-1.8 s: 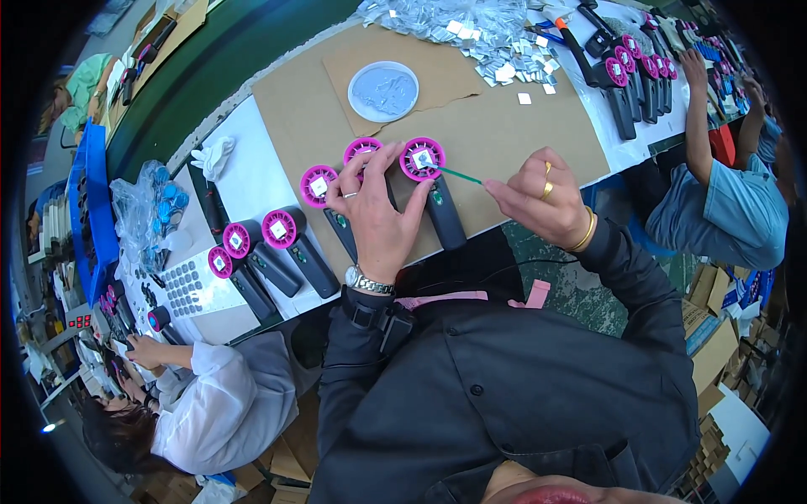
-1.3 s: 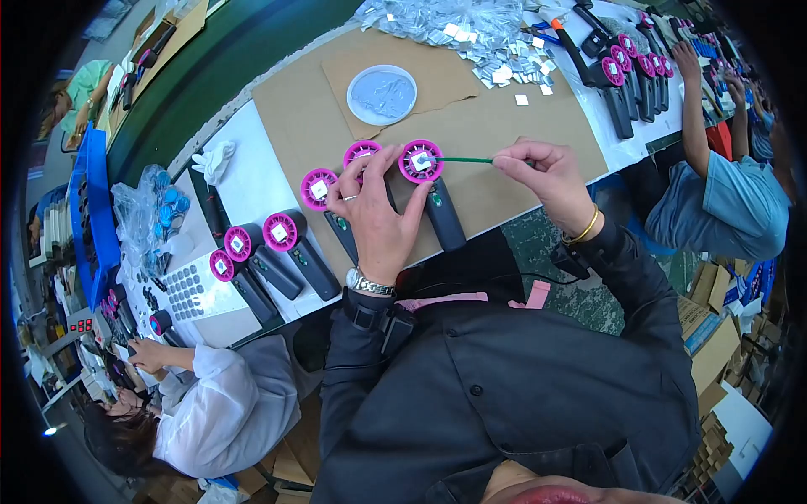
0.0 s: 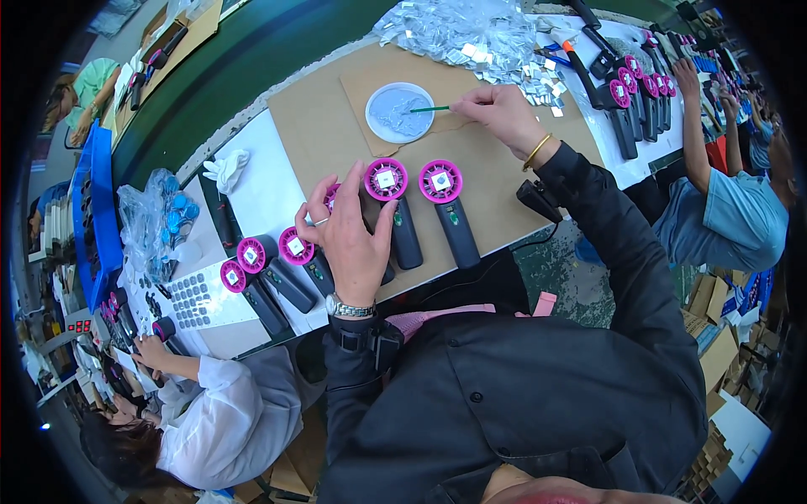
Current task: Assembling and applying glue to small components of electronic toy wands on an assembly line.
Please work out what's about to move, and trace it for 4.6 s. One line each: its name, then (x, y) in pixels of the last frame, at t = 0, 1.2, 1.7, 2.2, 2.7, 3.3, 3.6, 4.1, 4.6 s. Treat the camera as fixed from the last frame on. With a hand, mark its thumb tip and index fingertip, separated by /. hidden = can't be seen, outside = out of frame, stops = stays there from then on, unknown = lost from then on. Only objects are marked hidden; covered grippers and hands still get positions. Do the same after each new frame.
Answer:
green glue applicator stick: (431, 108) (416, 189) (417, 194) (417, 198) (427, 159) (444, 101) (439, 104) (439, 102) (438, 74)
left hand: (393, 205)/(361, 166) (394, 206)/(358, 165) (393, 202)/(358, 164) (392, 203)/(355, 166) (391, 203)/(358, 167) (364, 222)/(331, 186) (358, 220)/(328, 188) (355, 223)/(321, 190) (355, 223)/(319, 192)
right hand: (454, 105)/(455, 108) (463, 208)/(447, 190) (463, 223)/(434, 207) (458, 219)/(441, 208) (467, 158)/(458, 159) (456, 106)/(457, 99) (456, 107)/(460, 103) (465, 101)/(459, 105) (484, 79)/(468, 83)

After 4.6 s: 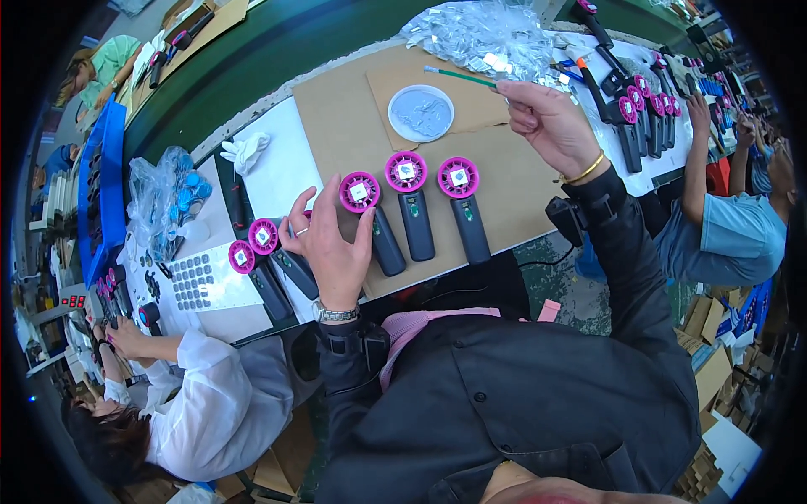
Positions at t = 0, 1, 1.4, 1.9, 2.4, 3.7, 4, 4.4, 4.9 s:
green glue applicator stick: (464, 77) (388, 203) (398, 191) (398, 179) (408, 156) (462, 103) (467, 96) (412, 150) (336, 237)
left hand: (370, 213)/(339, 179) (373, 209)/(336, 175) (372, 211)/(333, 175) (373, 211)/(334, 176) (368, 217)/(330, 181) (329, 237)/(297, 207) (330, 239)/(294, 209) (329, 239)/(291, 212) (336, 240)/(290, 213)
right hand: (507, 86)/(491, 88) (442, 225)/(407, 211) (431, 200)/(420, 187) (425, 180)/(419, 173) (442, 156)/(435, 155) (489, 107)/(484, 111) (499, 104)/(493, 110) (418, 207)/(402, 180) (394, 247)/(353, 240)

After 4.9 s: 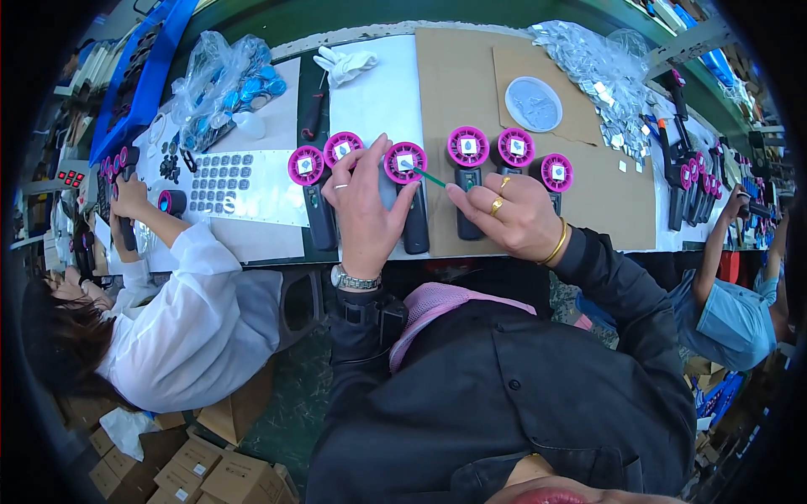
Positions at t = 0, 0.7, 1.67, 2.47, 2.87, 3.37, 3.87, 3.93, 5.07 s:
green glue applicator stick: (432, 179) (436, 183) (513, 113) (565, 122) stops
black wand with pink round head: (556, 173) (556, 173) (556, 173) (548, 170) (533, 157) (516, 148) (484, 141) (478, 140) (412, 113)
black wand with pink round head: (516, 147) (516, 147) (516, 147) (516, 147) (516, 147) (482, 130) (448, 123) (442, 121) (385, 96)
black wand with pink round head: (468, 147) (468, 147) (468, 147) (468, 147) (468, 147) (447, 147) (412, 146) (407, 145) (354, 128)
black wand with pink round head: (405, 163) (406, 162) (400, 163) (400, 162) (403, 160) (403, 158) (376, 166) (372, 168) (305, 146)
black wand with pink round head: (343, 151) (343, 151) (343, 151) (343, 151) (343, 151) (340, 151) (322, 146) (319, 146) (283, 139)
black wand with pink round head: (306, 165) (306, 165) (306, 165) (306, 165) (306, 165) (306, 165) (288, 168) (287, 168) (261, 177)
left hand: (414, 186)/(383, 138) (415, 185)/(383, 137) (408, 189)/(378, 140) (465, 245)/(465, 199) (451, 242)/(432, 197) (382, 210)/(370, 178) (340, 209)/(339, 173) (338, 208)/(334, 173) (328, 185)/(308, 164)
right hand: (483, 211)/(452, 188) (485, 220)/(456, 195) (547, 141)/(540, 127) (531, 225)/(564, 200) (505, 208)/(535, 187) (472, 204)/(512, 180) (449, 202)/(485, 173) (445, 202)/(479, 173) (392, 173)/(406, 140)

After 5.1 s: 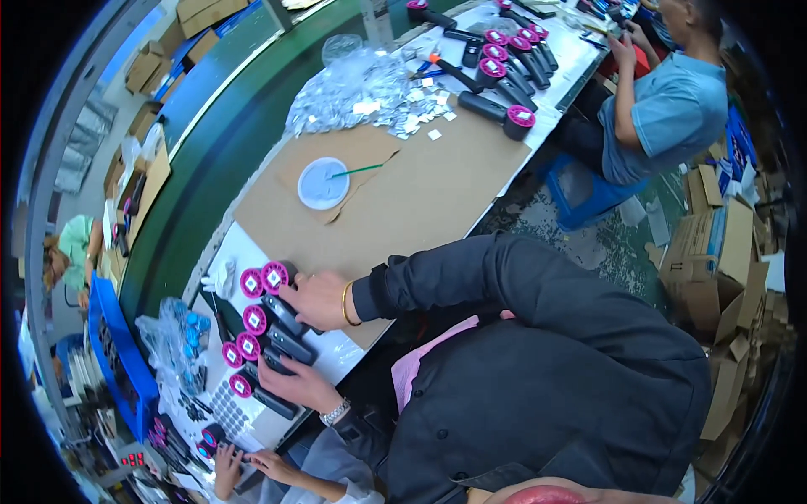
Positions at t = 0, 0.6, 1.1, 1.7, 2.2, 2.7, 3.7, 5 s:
black wand with pink round head: (520, 120) (516, 120) (494, 163) (349, 241) (331, 256) (335, 255) (340, 246) (342, 245)
black wand with pink round head: (492, 69) (492, 69) (492, 69) (482, 74) (472, 73) (464, 180) (393, 212) (386, 216)
black wand with pink round head: (494, 53) (494, 53) (494, 53) (494, 53) (491, 56) (450, 124) (391, 176) (390, 179)
left hand: (279, 359)/(258, 357) (363, 258)/(346, 238) (466, 204)/(448, 160) (382, 268)/(350, 261) (366, 277)/(326, 273) (374, 274)/(322, 272) (386, 265)/(332, 266) (390, 269)/(339, 265)
right hand: (305, 318)/(292, 292) (506, 124)/(519, 101) (492, 185)/(475, 154) (491, 102)/(498, 83) (479, 102)/(489, 82) (474, 200)/(469, 162) (417, 230)/(411, 198) (405, 242)/(407, 205)

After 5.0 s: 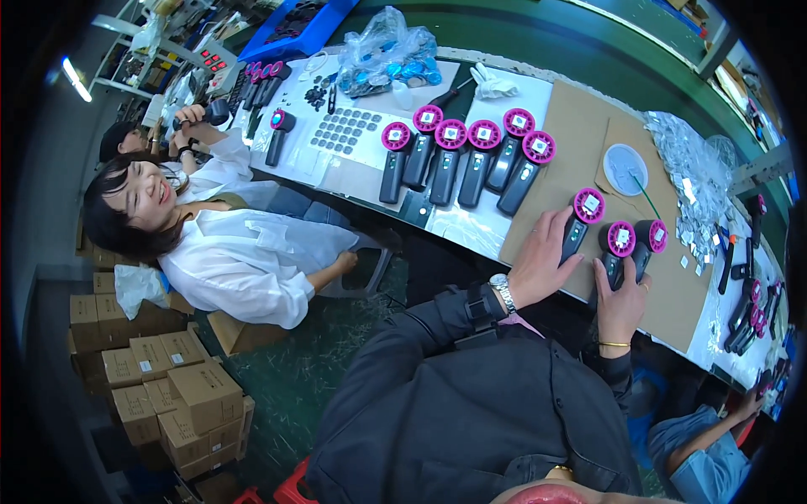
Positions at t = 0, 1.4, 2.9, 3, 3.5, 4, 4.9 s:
black wand with pink round head: (619, 239) (608, 215) stops
black wand with pink round head: (653, 236) (629, 226) stops
left hand: (576, 257)/(568, 206) (582, 290)/(610, 259) (473, 281)/(475, 264) (476, 279)/(479, 261) (473, 273)/(477, 258) (465, 275)/(461, 264) (575, 292)/(590, 256)
right hand: (600, 263)/(628, 254) (620, 318)/(628, 307) (523, 305)/(522, 299) (515, 298)/(514, 292) (505, 258)/(506, 252) (563, 276)/(566, 269) (628, 345)/(633, 341)

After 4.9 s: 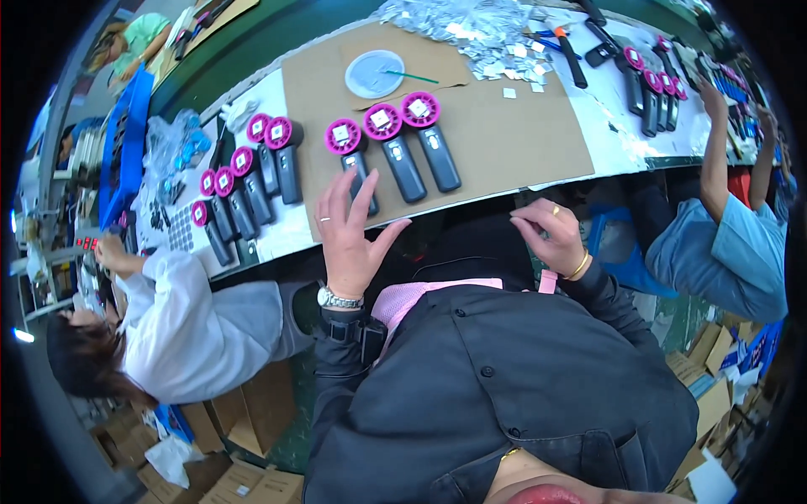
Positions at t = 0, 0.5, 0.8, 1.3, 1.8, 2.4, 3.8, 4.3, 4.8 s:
black wand with pink round head: (633, 59) (633, 59) (629, 60) (637, 56) (518, 102) (471, 110) (426, 106) stops
left hand: (399, 218)/(377, 179) (416, 206)/(396, 153) (418, 209)/(396, 155) (417, 196)/(371, 142) (399, 175)/(356, 133) (456, 207)/(440, 144) (465, 205)/(463, 154) (456, 207)/(456, 156) (464, 204)/(461, 154)
right hand: (516, 216)/(516, 209) (586, 74)/(599, 67) (619, 93)/(634, 93) (623, 82)/(641, 87) (527, 145)/(543, 119) (476, 168)/(494, 130) (433, 96)/(431, 80) (423, 98)/(426, 87) (502, 138)/(496, 127)

